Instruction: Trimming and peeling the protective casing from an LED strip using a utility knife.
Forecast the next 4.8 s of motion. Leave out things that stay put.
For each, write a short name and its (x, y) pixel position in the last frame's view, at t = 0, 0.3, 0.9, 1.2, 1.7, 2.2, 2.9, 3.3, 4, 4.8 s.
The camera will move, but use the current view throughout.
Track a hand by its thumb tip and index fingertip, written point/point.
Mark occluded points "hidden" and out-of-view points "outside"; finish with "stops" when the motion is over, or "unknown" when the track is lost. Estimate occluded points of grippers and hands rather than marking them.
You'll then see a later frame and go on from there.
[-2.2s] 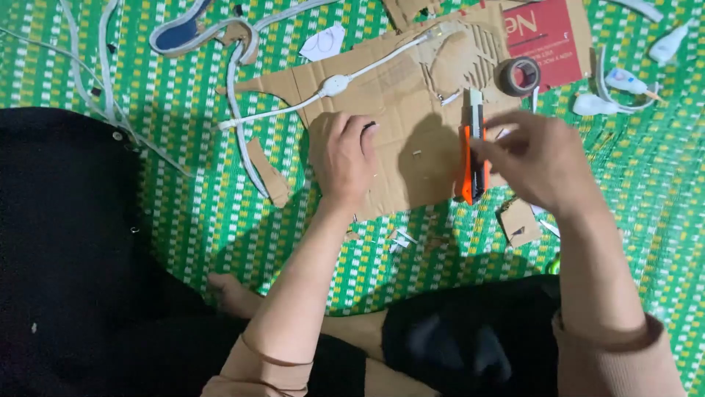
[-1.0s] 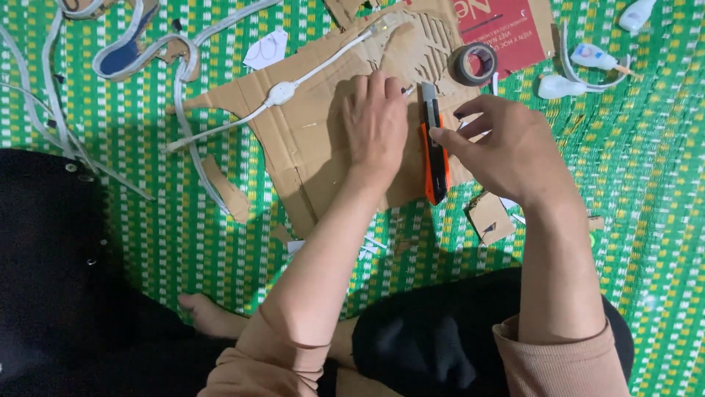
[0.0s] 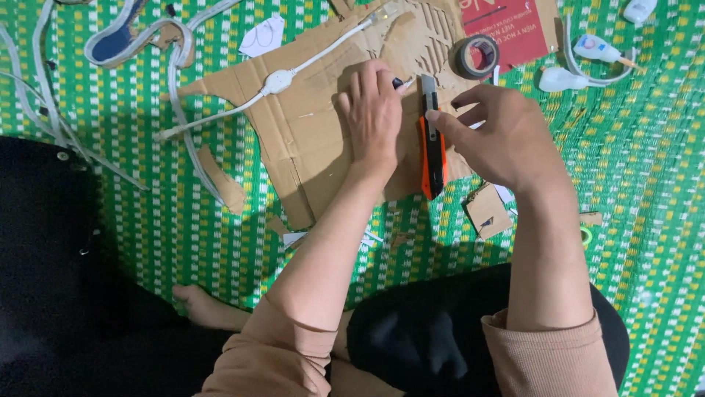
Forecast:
orange and black utility knife: (432, 140) (430, 145) (433, 141) (439, 144) (431, 156) stops
small black connector piece: (397, 83) (393, 88) (375, 185) (367, 230) (328, 243) (303, 374) (278, 267) (282, 262) (286, 267) hidden
short white casing offcut: (372, 236) (372, 236) (372, 236) (373, 236) (342, 236) (341, 321) (204, 198) (146, 147) stops
left hand: (404, 86)/(391, 80) (400, 94)/(393, 87) (365, 241)/(369, 210) (364, 238)/(364, 222) (339, 258)/(338, 245) (307, 394)/(310, 362) (280, 282)/(284, 261) (285, 274)/(286, 259) (289, 277)/(291, 262) (273, 199)/(261, 179)
right hand: (439, 120)/(459, 107) (438, 125)/(460, 107) (436, 137)/(466, 109) (438, 154)/(467, 117) (347, 280)/(346, 268) (345, 350)/(339, 345) (270, 238)/(247, 203) (355, 236)/(370, 223) (318, 236)/(337, 233) (332, 236)/(333, 229)

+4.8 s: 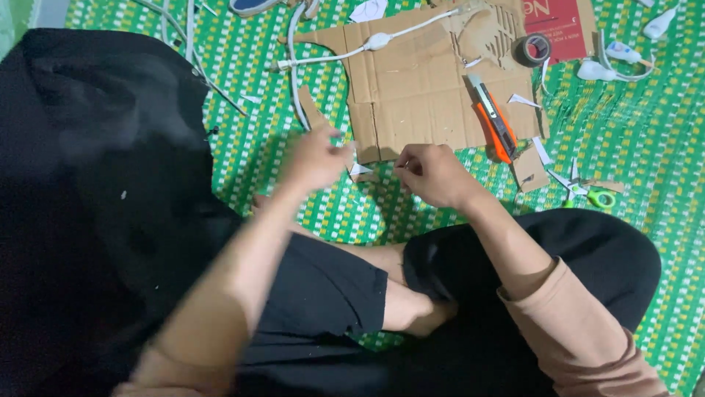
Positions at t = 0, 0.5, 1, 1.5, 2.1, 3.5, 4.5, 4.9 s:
orange and black utility knife: (492, 120) (492, 120) (492, 120) (492, 120) (492, 120) (502, 102) (442, 160) (429, 115)
long white LED strip: (292, 50) (292, 50) (298, 43) (322, 44) (405, 118) (374, 70) (323, 109) (329, 94)
white cable with inline controller: (377, 42) (377, 42) (377, 42) (392, 47) (437, 82) (250, 29) stops
small black connector piece: hidden hidden hidden hidden (355, 255) hidden (319, 94) (330, 99)
black jacket: (105, 143) (106, 195) (121, 152) stops
cut-out cardboard piece: hidden hidden hidden hidden (452, 33) (447, 51) stops
left hand: (351, 146)/(337, 136) (99, 134)/(94, 133) (316, 120)/(299, 122) (335, 134)/(335, 151) (389, 239)/(372, 256) (341, 66)/(367, 91) (307, 78)/(320, 97) (318, 81)/(333, 103)
right hand: (402, 174)/(401, 171) (391, 169)/(398, 154) (390, 161)/(396, 151) (388, 120)/(389, 137) (393, 132)/(394, 140) (489, 105)/(521, 82) (423, 184)/(439, 177) (414, 145)/(437, 141)

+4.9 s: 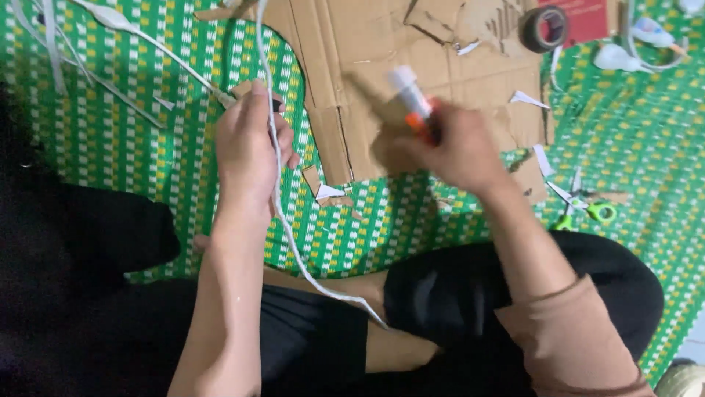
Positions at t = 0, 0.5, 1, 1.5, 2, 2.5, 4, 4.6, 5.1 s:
orange and black utility knife: (419, 116) (356, 167) (337, 176) (356, 152) (341, 173) (334, 196) (335, 211) (500, 77) (375, 219)
long white LED strip: (273, 135) (270, 144) (279, 148) (278, 139) (278, 142) (279, 146) (276, 143) (271, 136) (254, 99)
small black connector piece: (278, 106) (269, 95) (277, 100) (278, 99) (273, 98) (273, 96) (270, 94) (267, 90) hidden
white triangular paper scrap: (328, 192) (328, 192) (328, 192) (328, 192) (328, 192) hidden (352, 178) (333, 179) (333, 179)
left hand: (254, 80)/(282, 111) (247, 77)/(274, 99) (253, 81)/(282, 101) (256, 79)/(286, 102) (248, 79)/(279, 100) (248, 78)/(279, 101) (246, 76)/(276, 92) (241, 70)/(270, 96) (212, 39)/(254, 61)
right hand: (398, 151)/(426, 142) (358, 186)/(365, 157) (341, 193)/(350, 165) (351, 184)/(365, 153) (333, 201)/(328, 165) (344, 209)/(328, 180) (348, 209)/(330, 189) (453, 58)/(488, 65) (329, 253)/(361, 222)

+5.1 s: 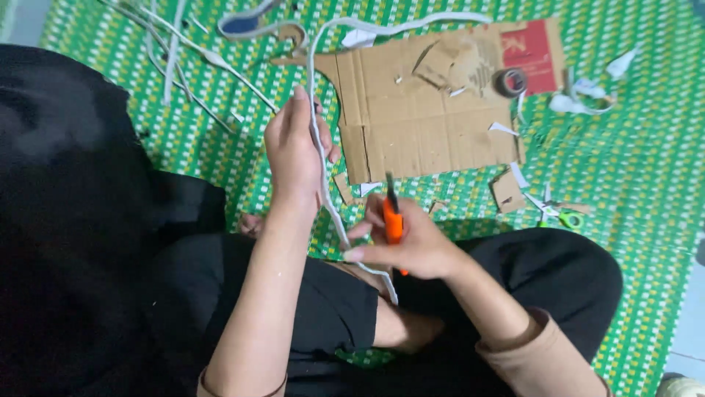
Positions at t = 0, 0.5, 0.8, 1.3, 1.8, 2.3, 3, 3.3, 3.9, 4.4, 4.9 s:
orange and black utility knife: (394, 226) (517, 220) (573, 232) outside (704, 119) outside hidden hidden hidden hidden outside
long white LED strip: (315, 132) (345, 112) (358, 114) (338, 21) hidden hidden hidden hidden hidden hidden hidden
left hand: (297, 92)/(320, 108) (299, 84)/(326, 99) (333, 161)/(356, 141) (296, 102)/(343, 78) unknown
right hand: (354, 255)/(382, 233) (457, 244)/(484, 228) (519, 257)/(533, 244) (612, 174)/(679, 190) (600, 156)/(575, 166) (598, 56)/(604, 11) unknown

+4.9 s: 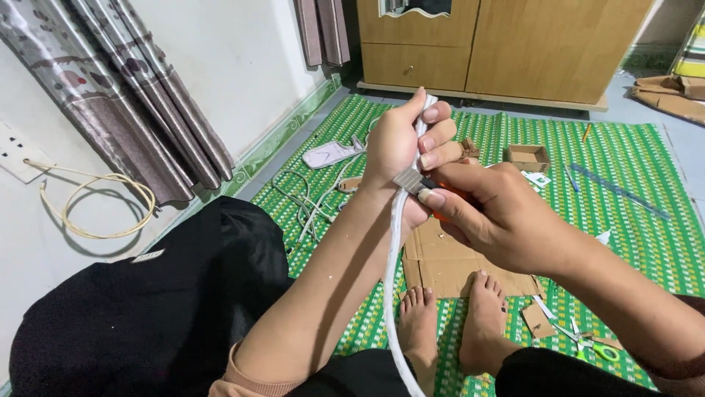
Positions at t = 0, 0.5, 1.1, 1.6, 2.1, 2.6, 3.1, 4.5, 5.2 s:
orange and black utility knife: (446, 201) (472, 212) (470, 184) (481, 185) (457, 215) (472, 215) (460, 222) (455, 215) (441, 214)
long white LED strip: (415, 160) (412, 160) (434, 147) (417, 152) (419, 164) (403, 181) (405, 185) (406, 186) (402, 181)
left hand: (418, 87)/(426, 115) (393, 69)/(429, 97) (401, 85)/(443, 119) (428, 95)/(415, 142) (429, 94)/(423, 135) (394, 78)/(411, 111) (404, 86)/(409, 142) (406, 89)/(424, 132) (399, 92)/(437, 121)
right hand: (435, 199)/(448, 221) (470, 167)/(449, 208) (433, 185)/(439, 177) (495, 142)/(449, 184) (441, 184)/(445, 232) (457, 177)/(450, 217) (440, 202)/(446, 241) (436, 199)/(455, 242) (428, 216)/(451, 249)

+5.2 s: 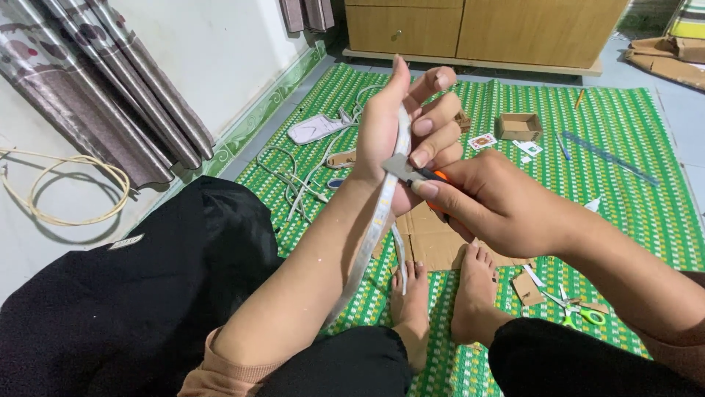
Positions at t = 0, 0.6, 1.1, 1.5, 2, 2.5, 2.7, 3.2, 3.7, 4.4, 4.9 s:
orange and black utility knife: (441, 190) (440, 188) (447, 190) (437, 190) (451, 185) (452, 185) (456, 188) (452, 187) (446, 187) (443, 191) (437, 209)
long white LED strip: (399, 154) (402, 153) (394, 153) (394, 148) (395, 154) (395, 157) (391, 156) (393, 157) (388, 158) stops
left hand: (395, 52)/(438, 85) (406, 53)/(441, 89) (360, 28)/(400, 113) (372, 31)/(401, 114) (371, 36)/(401, 118) (383, 37)/(404, 121) (383, 34)/(400, 118) (389, 39)/(400, 117) (383, 45)/(396, 116) (375, 45)/(392, 119) (376, 40)/(398, 115)
right hand: (427, 192)/(451, 227) (431, 190)/(459, 230) (432, 176)/(451, 222) (425, 188)/(451, 228) (437, 170)/(450, 216) (438, 177)/(459, 222) (442, 179)/(463, 225) (437, 184)/(465, 224) (433, 186)/(463, 224) (430, 191)/(460, 233) (423, 211)/(468, 247)

